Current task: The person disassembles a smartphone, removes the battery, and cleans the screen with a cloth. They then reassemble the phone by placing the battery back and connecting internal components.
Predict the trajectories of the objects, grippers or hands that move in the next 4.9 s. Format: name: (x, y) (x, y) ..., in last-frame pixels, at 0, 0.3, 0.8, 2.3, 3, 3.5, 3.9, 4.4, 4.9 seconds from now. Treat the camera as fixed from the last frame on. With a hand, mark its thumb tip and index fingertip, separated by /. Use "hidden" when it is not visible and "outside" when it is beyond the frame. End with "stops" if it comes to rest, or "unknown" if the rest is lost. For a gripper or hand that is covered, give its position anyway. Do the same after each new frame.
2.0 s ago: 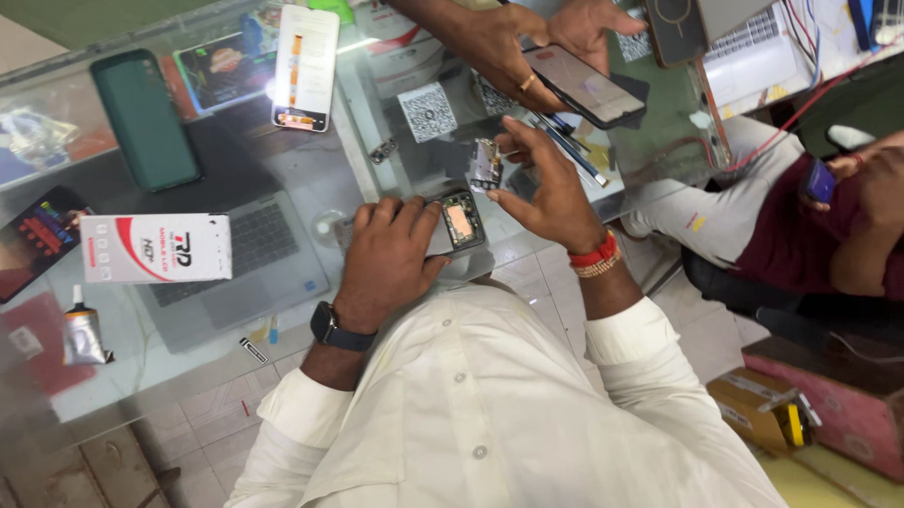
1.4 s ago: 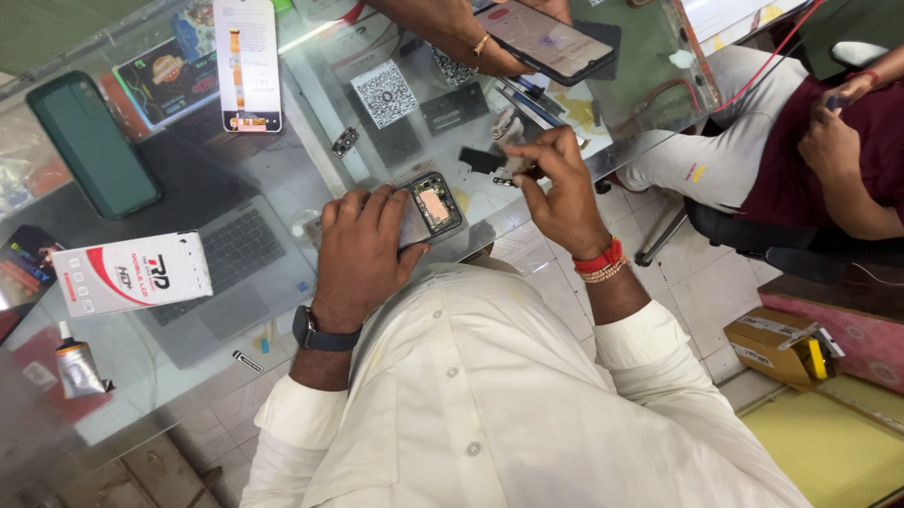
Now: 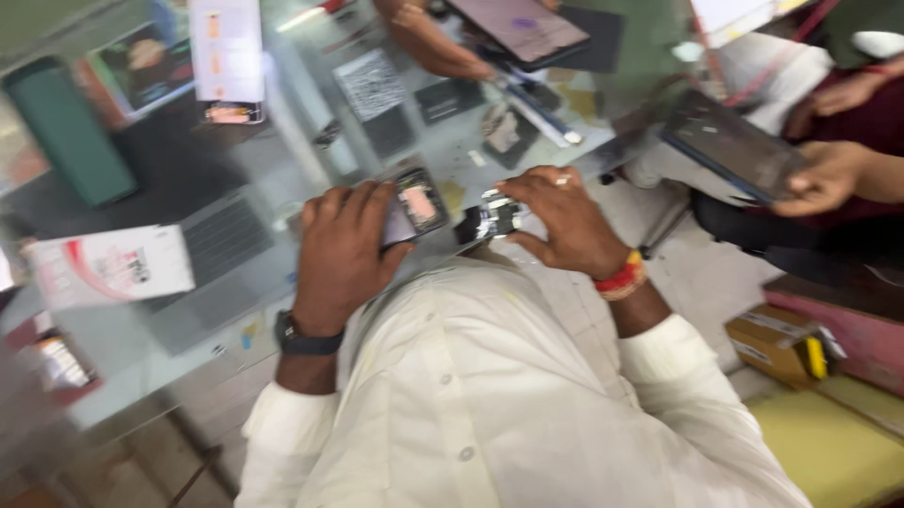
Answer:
opened smartphone with exposed internals: (395, 214) (402, 214) (408, 213) (409, 217) (414, 227) (416, 228) (418, 233) (415, 240) (418, 255)
black and silver motherboard cover plate: (490, 219) (500, 217) (488, 213) (448, 207) (440, 216) (441, 217) (441, 223) (440, 229) (443, 244)
left hand: (408, 252)/(386, 183) (412, 246)/(391, 179) (428, 248)/(402, 175) (427, 261)/(402, 177) (429, 269)/(406, 193) (429, 271)/(404, 197) (429, 275)/(406, 204) (429, 283)/(404, 210) (430, 294)/(408, 224)
right hand: (506, 243)/(495, 188) (509, 242)/(506, 182) (495, 243)/(487, 177) (471, 235)/(462, 159) (461, 233)/(446, 144) (468, 235)/(455, 143) (463, 240)/(458, 153) (462, 245)/(453, 160) (467, 254)/(451, 178)

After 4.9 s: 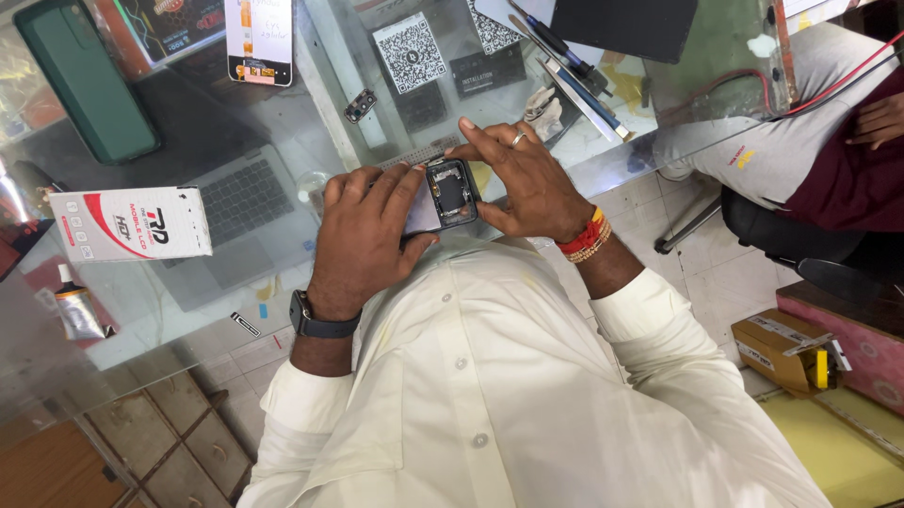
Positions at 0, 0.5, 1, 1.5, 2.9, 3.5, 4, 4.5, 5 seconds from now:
opened smartphone with exposed internals: (427, 200) (431, 222) (357, 199) (359, 196) (372, 194) (381, 189) (376, 188) (369, 189) (366, 191)
black and silver motherboard cover plate: (452, 192) (456, 213) (384, 188) (387, 186) (399, 185) (407, 180) (402, 179) (394, 180) (390, 181)
left hand: (435, 242)/(418, 168) (442, 262)/(425, 191) (371, 239)/(348, 161) (373, 238)/(349, 161) (386, 234)/(358, 160) (396, 231)/(367, 158) (390, 230)/(362, 154) (386, 232)/(358, 157) (380, 233)/(353, 158)
right hand: (476, 207)/(466, 121) (476, 227)/(468, 150) (398, 204)/(385, 106) (412, 206)/(392, 110) (444, 181)/(432, 127) (449, 181)/(429, 166) (443, 185)/(422, 166) (424, 187)/(409, 165) (412, 209)/(399, 140)

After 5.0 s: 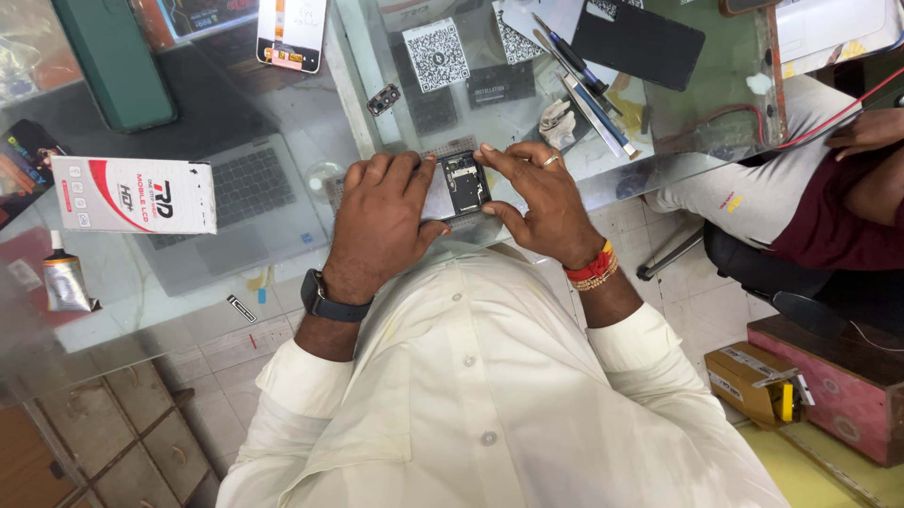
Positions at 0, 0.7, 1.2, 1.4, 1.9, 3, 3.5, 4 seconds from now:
opened smartphone with exposed internals: (439, 190) (433, 193) (444, 190) (469, 185) (481, 182) (459, 187) (440, 192) (434, 194)
black and silver motherboard cover plate: (465, 183) (459, 185) (472, 184) (497, 178) (508, 175) (486, 180) (466, 183) (460, 185)
left hand: (444, 232)/(430, 159) (436, 232)/(424, 162) (448, 229)/(437, 157) (473, 225)/(461, 152) (485, 222)/(474, 149) (462, 226)/(455, 155) (443, 228)/(434, 158) (439, 230)/(429, 159)
right hand: (479, 212)/(482, 146) (473, 218)/(473, 153) (485, 221)/(492, 146) (505, 219)/(515, 143) (514, 218)/(526, 140) (494, 218)/(500, 144) (467, 225)/(467, 189) (464, 221)/(462, 190)

